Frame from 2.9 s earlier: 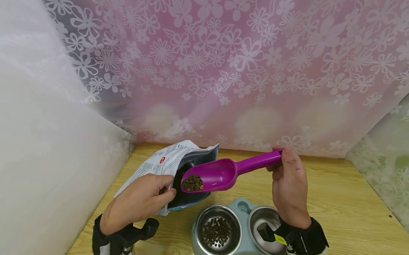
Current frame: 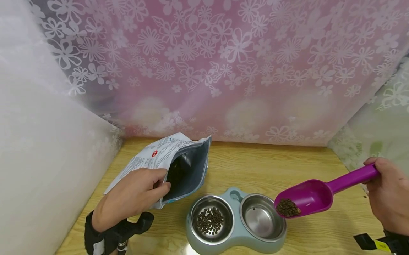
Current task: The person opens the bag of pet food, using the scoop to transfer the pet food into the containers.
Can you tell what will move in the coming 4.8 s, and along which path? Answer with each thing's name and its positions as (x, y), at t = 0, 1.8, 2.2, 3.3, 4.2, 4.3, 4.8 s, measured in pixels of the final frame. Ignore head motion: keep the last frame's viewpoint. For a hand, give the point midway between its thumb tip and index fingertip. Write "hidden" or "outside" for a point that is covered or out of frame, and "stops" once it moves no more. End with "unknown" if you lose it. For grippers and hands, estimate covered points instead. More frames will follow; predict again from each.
purple plastic scoop: (325, 191) (278, 174) (225, 166) (185, 179) (186, 179) (191, 177) (204, 171)
right hand: (369, 161) (348, 163) (276, 160) (201, 180) (222, 163) (231, 159) (247, 152)

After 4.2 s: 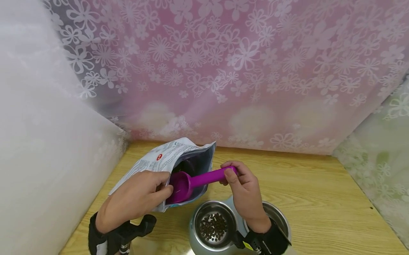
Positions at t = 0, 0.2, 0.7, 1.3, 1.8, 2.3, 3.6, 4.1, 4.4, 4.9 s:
purple plastic scoop: (191, 183) (196, 181) (209, 175) (220, 173) (226, 171) (229, 172) (323, 197) (327, 209) (324, 210) (315, 190)
right hand: (227, 168) (236, 164) (252, 158) (267, 153) (274, 151) (276, 151) (382, 182) (379, 189) (367, 193) (365, 185)

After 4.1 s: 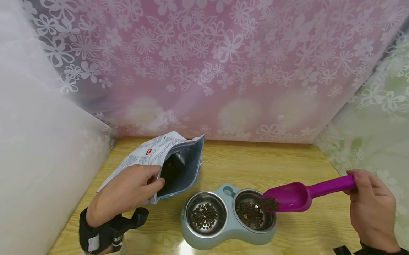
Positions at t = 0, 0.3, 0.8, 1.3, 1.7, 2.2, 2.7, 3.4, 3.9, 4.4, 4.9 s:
purple plastic scoop: (308, 193) (305, 194) (297, 175) (292, 167) (278, 166) (276, 171) (273, 172) (272, 181) (265, 184) (256, 184) (255, 185)
right hand: (352, 172) (341, 175) (339, 168) (316, 162) (299, 158) (297, 167) (297, 175) (294, 195) (278, 194) (262, 200) (261, 198)

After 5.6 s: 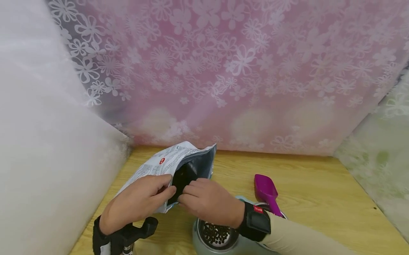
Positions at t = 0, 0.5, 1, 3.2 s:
teal and white pet food bag: (167, 177) (163, 178) (158, 179) (148, 172)
left hand: (173, 191) (158, 187) (154, 182) (134, 165)
right hand: (183, 202) (164, 179) (160, 172) (183, 121)

